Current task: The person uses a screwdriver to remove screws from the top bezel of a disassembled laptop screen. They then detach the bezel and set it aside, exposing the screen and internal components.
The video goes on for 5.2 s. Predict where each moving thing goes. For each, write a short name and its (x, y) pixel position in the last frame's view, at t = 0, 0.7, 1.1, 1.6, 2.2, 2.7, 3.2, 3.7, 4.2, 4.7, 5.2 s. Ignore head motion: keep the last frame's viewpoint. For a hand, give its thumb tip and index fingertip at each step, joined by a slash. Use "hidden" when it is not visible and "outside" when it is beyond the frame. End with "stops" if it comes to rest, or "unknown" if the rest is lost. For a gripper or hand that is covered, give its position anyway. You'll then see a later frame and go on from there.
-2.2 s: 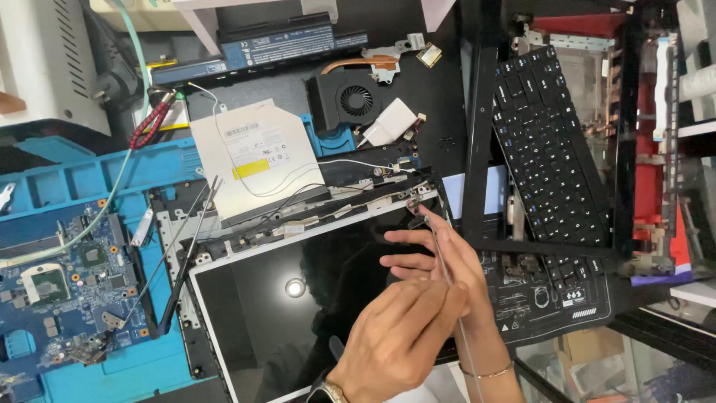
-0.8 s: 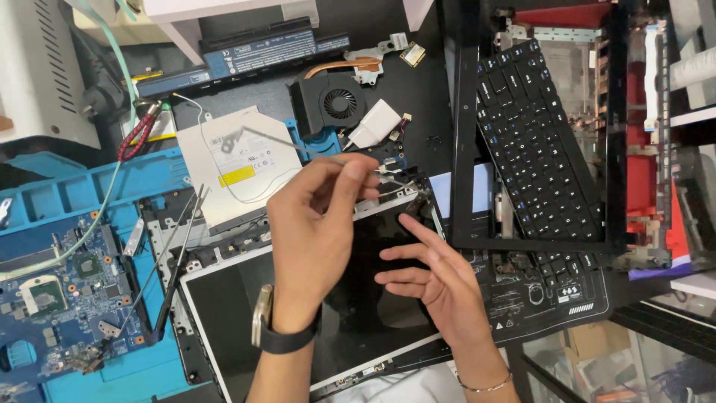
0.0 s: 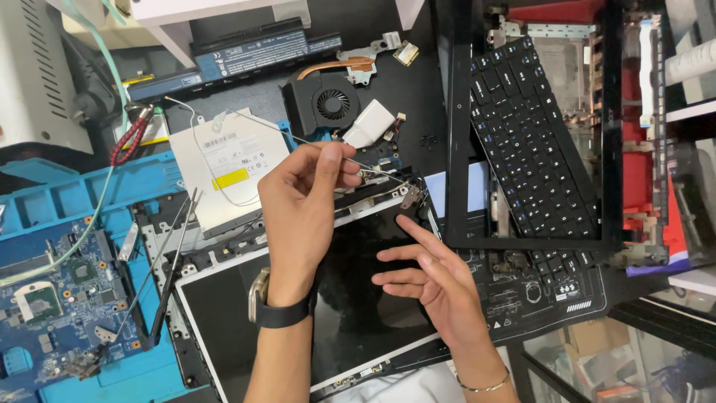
long thin metal hinge bracket: (302, 142) (452, 305) (461, 309) (480, 299) (473, 277) (464, 260) (460, 262) (459, 261) (463, 255) (466, 256) (471, 255)
black Acer screen bezel: (534, 120) (534, 120) (544, 112) (523, 80) (515, 67) stops
black-handled screwdriver: (170, 279) (170, 279) (170, 279) (170, 279) (170, 279) (170, 279) (170, 279) (170, 279) (170, 279) (165, 273) (155, 283)
left hand: (334, 145)/(351, 151) (448, 355)/(465, 341) (471, 341)/(478, 327) (485, 324)/(488, 314) (466, 297)/(471, 277) (457, 284)/(464, 257) (455, 276)/(456, 234) (456, 276)/(456, 235) (375, 221)/(373, 211) (180, 275)/(152, 276) (156, 298)/(141, 295)
right hand: (427, 251)/(405, 220) (462, 265)/(438, 248) (472, 242)/(466, 216) (471, 222)/(466, 185) (475, 250)/(466, 230) (482, 248)/(471, 219) (460, 280)/(464, 246) (462, 281)/(458, 260) (466, 276)/(466, 253) (470, 273)/(470, 252) (477, 272)/(477, 255)

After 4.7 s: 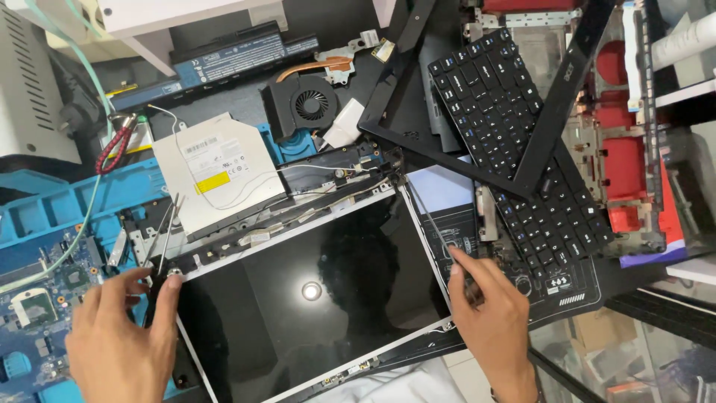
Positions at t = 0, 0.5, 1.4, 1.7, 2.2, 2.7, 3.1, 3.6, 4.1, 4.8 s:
long thin metal hinge bracket: (450, 252) (454, 250) (453, 249) (449, 250) (447, 250) (438, 250) hidden hidden hidden (434, 248)
black-handled screwdriver: (158, 276) (150, 288) (304, 216) (317, 204) (322, 192) hidden hidden hidden hidden hidden
left hand: (171, 278)/(145, 280) (151, 302)/(137, 299) (302, 233)/(301, 206) (314, 228)/(315, 197) (298, 232)/(321, 188) (402, 198)/(386, 204) (391, 196)/(395, 200) (423, 175)/(402, 186) (405, 172)/(394, 160) (374, 174)/(374, 154)
right hand: (454, 269)/(453, 247) (461, 267)/(459, 250) (459, 264)/(460, 251) (454, 268)/(457, 254) (449, 267)/(455, 256) (388, 228)/(408, 203) (389, 216)/(413, 203) (394, 210)/(416, 195) (387, 204)/(412, 173) (396, 200)/(398, 184)

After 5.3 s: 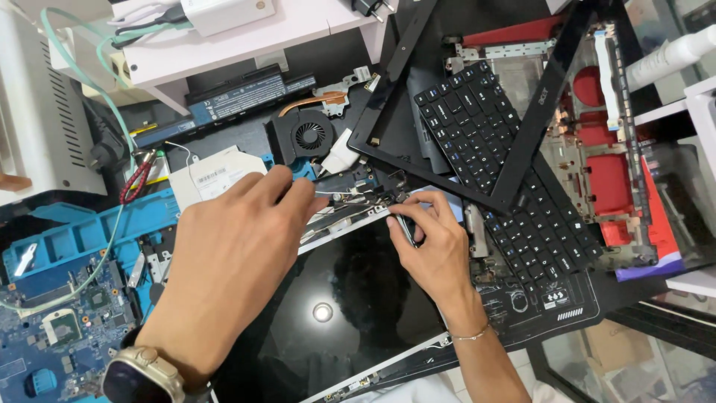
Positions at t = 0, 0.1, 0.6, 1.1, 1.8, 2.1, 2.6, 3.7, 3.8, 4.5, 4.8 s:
black-handled screwdriver: (318, 203) (318, 205) (302, 217) (261, 257) (250, 273) (252, 275) (251, 271) (317, 225) (321, 221) hidden hidden
left hand: (321, 210)/(295, 209) (315, 216)/(291, 215) (301, 218)/(277, 224) (252, 265)/(243, 265) (241, 277)/(234, 276) (244, 279)/(236, 278) (245, 279)/(238, 276) (313, 233)/(298, 232) (319, 230)/(299, 234) (418, 201)/(410, 204) (421, 189)/(415, 182)
right hand: (392, 222)/(393, 209) (391, 220)/(392, 207) (386, 219)/(389, 205) (382, 208)/(393, 207) (397, 219)/(388, 209) (387, 212)/(391, 210) (384, 214)/(389, 213) (396, 229)/(402, 215) (395, 230)/(401, 214) (402, 235)/(413, 233) (409, 238)/(425, 219)

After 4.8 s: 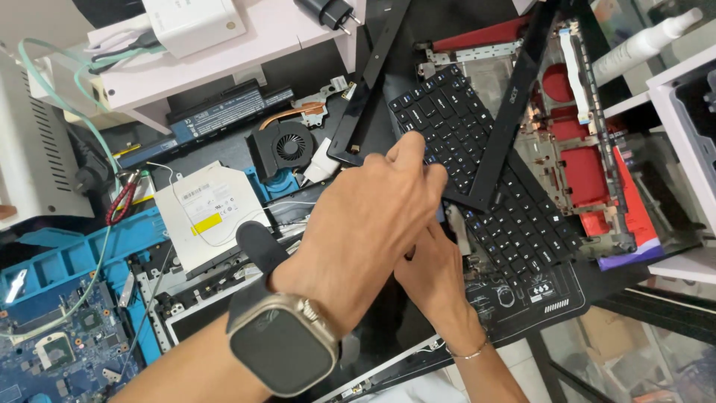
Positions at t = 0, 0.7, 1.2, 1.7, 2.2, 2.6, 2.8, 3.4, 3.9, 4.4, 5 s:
long thin metal hinge bracket: hidden hidden hidden hidden hidden (417, 271) (414, 273) (416, 269) (425, 269) (434, 269) (423, 283)
black-handled screwdriver: hidden hidden hidden hidden hidden hidden (319, 211) (240, 243) (237, 303) (229, 333) (221, 335)
left hand: (389, 196)/(383, 189) (390, 210)/(388, 201) (371, 208)/(357, 205) (359, 218)/(368, 190) (359, 220)/(349, 218) (310, 212)/(311, 197) (315, 218)/(301, 206) (241, 253)/(221, 259) (232, 311)/(225, 308) (227, 334)/(223, 335) (220, 340)/(213, 336)
right hand: (388, 244)/(402, 224) (420, 230)/(425, 233) (393, 229)/(397, 205) (378, 231)/(386, 194) (374, 233)/(393, 206) (371, 224)/(376, 213) (367, 224)/(373, 218) (398, 223)/(401, 207) (404, 219)/(413, 216) (406, 219)/(414, 221) (411, 243)/(400, 252)

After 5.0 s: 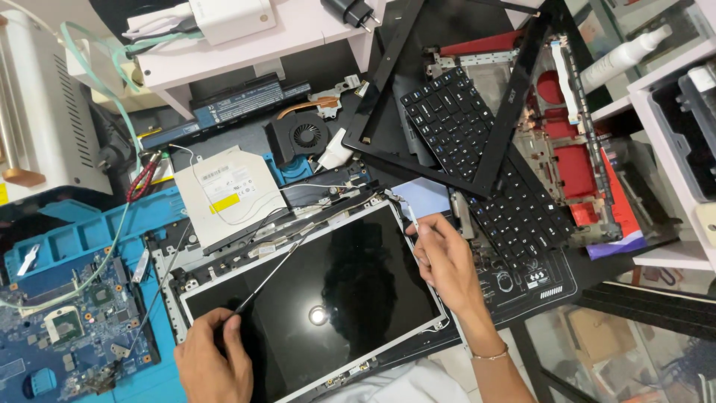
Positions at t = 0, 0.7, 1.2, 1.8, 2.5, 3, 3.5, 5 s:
long thin metal hinge bracket: (433, 265) (409, 283) (338, 290) (334, 293) (347, 294) (361, 286) (395, 283) (420, 268)
black-handled screwdriver: (238, 311) (237, 309) (243, 310) (267, 295) (135, 342) (144, 345) (145, 370) (145, 370)
left hand: (234, 320)/(227, 316) (231, 317)/(227, 316) (243, 316)/(232, 311) (289, 252)/(282, 252) (128, 313)/(125, 316) (145, 323)/(138, 326) (257, 272)/(251, 270) (380, 237)/(382, 217)
right hand: (422, 227)/(411, 237) (393, 251)/(384, 257) (321, 263)/(318, 266) (315, 262)/(308, 262) (326, 261)/(319, 261) (353, 252)/(338, 262) (378, 263)/(374, 258) (396, 239)/(397, 220)

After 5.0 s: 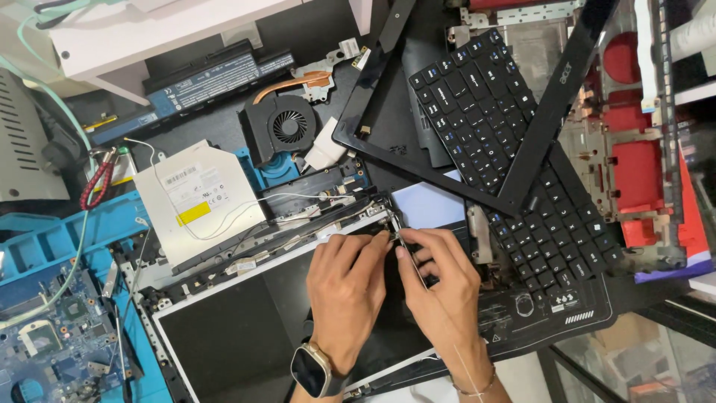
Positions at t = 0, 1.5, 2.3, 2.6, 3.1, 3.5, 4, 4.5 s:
long thin metal hinge bracket: (430, 296) (429, 291) (427, 295) (430, 300) (429, 302) (428, 281) stops
left hand: (382, 253)/(385, 231) (387, 260)/(392, 229) (381, 261)/(386, 230) (381, 262)/(387, 231) (386, 263)/(393, 227) (390, 248)/(392, 222) (391, 237)/(388, 220) (371, 239)/(367, 220)
right hand: (403, 252)/(405, 229) (405, 239)/(404, 225) (400, 243)/(399, 226) (406, 241)/(400, 224) (412, 264)/(410, 237) (417, 255)/(414, 231) (416, 247)/(413, 223) (404, 231)/(402, 214)

